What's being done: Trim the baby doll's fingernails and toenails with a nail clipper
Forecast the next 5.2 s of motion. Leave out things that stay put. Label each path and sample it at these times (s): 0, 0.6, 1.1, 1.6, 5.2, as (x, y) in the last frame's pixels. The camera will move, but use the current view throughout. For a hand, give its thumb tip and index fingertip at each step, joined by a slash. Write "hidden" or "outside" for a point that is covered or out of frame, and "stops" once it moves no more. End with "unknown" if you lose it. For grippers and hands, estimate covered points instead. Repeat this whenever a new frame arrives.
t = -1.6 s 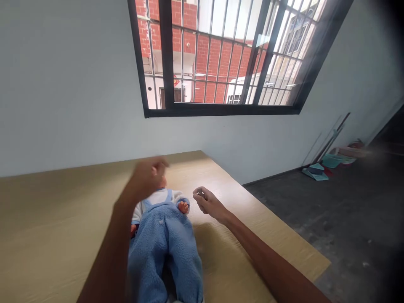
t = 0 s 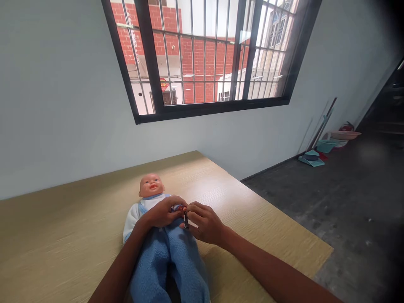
baby doll in blue overalls: (164, 235) (164, 234) (164, 234) (164, 235) (152, 249)
metal nail clipper: (186, 219) (190, 210) (185, 219) (183, 219) hidden
left hand: (186, 211)/(189, 211) (186, 208)/(188, 209) (186, 205)/(187, 207) (185, 204)/(188, 207) (178, 210)/(180, 216)
right hand: (181, 224)/(186, 223) (184, 215)/(188, 210) (179, 222)/(183, 217) (179, 222)/(180, 218) unknown

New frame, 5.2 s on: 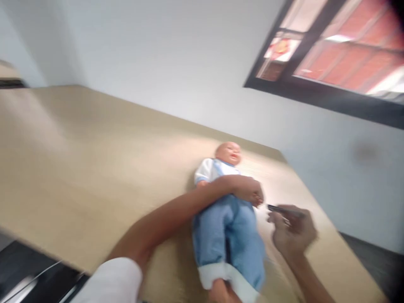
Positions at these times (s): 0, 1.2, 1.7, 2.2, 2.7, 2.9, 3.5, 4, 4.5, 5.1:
baby doll in blue overalls: (226, 210) (239, 192) (236, 183) (237, 183) (236, 183) (235, 183) (236, 184) (237, 184) (240, 188) (237, 187)
metal nail clipper: hidden (318, 238) (273, 269) (271, 266) (274, 269) (280, 269) (278, 264) (273, 265) (277, 272) (275, 266)
left hand: (262, 201)/(256, 206) (252, 264)/(267, 252) (245, 240)/(251, 228) (248, 239)/(251, 228) (244, 239)/(250, 228) (243, 239)/(252, 231) (244, 241)/(252, 233) (245, 243)/(254, 233) (251, 254)/(260, 243) (250, 254)/(251, 252)

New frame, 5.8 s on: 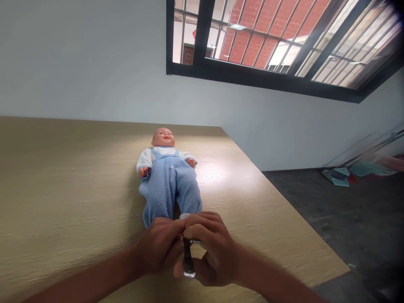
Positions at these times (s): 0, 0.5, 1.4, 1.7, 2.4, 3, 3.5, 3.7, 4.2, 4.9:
baby doll in blue overalls: (169, 179) (168, 180) (169, 180) (168, 179) (167, 180) (171, 194) (174, 193) (173, 191) (170, 195) (165, 194)
metal nail clipper: (189, 255) (178, 276) (170, 277) (191, 236) (182, 239) (195, 217) (193, 196) (174, 170) (160, 167) (184, 221)
left hand: (188, 244)/(188, 241) (188, 245)/(193, 234) (186, 241)/(195, 228) (188, 240)/(191, 230) (182, 250)/(189, 245) (204, 275)/(195, 283) (184, 269)/(187, 259) (179, 258)/(183, 249) (174, 262)/(180, 254) (168, 286)/(181, 248)
right hand: (180, 260)/(187, 249) (174, 257)/(187, 264) (181, 251)/(178, 266) (176, 249)/(188, 236) (174, 241)/(187, 247) (190, 240)/(194, 232) (186, 207)/(192, 204) (166, 177)/(175, 181) (151, 174)/(165, 176) (178, 234)/(175, 214)

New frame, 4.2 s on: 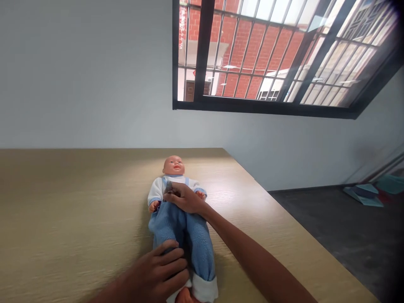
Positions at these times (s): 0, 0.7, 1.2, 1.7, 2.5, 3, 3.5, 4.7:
metal nail clipper: (169, 189) (190, 237) (197, 302) (194, 302) outside outside outside outside
left hand: (183, 280)/(189, 275) outside/(189, 267) (176, 289)/(187, 270) (177, 290)/(187, 272) (177, 296)/(188, 272) (178, 294)/(188, 273) (177, 289)/(188, 273) (178, 288)/(188, 273)
right hand: (161, 195)/(173, 197) (185, 250)/(183, 231) outside/(195, 300) outside outside unknown

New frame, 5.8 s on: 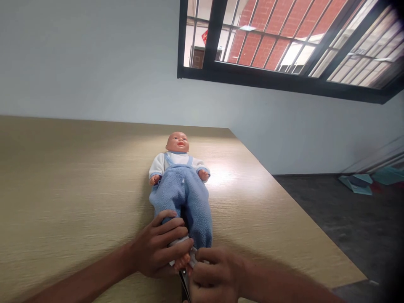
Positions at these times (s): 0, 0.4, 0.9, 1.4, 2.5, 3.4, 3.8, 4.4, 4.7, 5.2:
metal nail clipper: (184, 283) (184, 284) (182, 284) (181, 285) (221, 250) (206, 211) (206, 295) (196, 295) stops
left hand: (182, 252)/(191, 244) (182, 252)/(191, 244) (182, 252)/(191, 244) (183, 251)/(191, 243) (188, 267)/(191, 247) (183, 259)/(183, 266) (191, 266)/(187, 262) (189, 265)/(185, 260) stops

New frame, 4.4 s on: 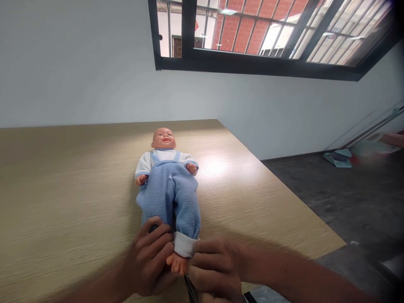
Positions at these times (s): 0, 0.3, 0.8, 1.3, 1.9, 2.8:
metal nail clipper: (191, 288) (189, 288) (189, 288) (188, 288) (184, 289) (179, 287)
left hand: (177, 262)/(176, 257) (177, 264)/(176, 257) (175, 263)/(175, 258) (175, 263)/(171, 263) stops
right hand: (168, 290)/(193, 282) (169, 299)/(194, 283) unknown

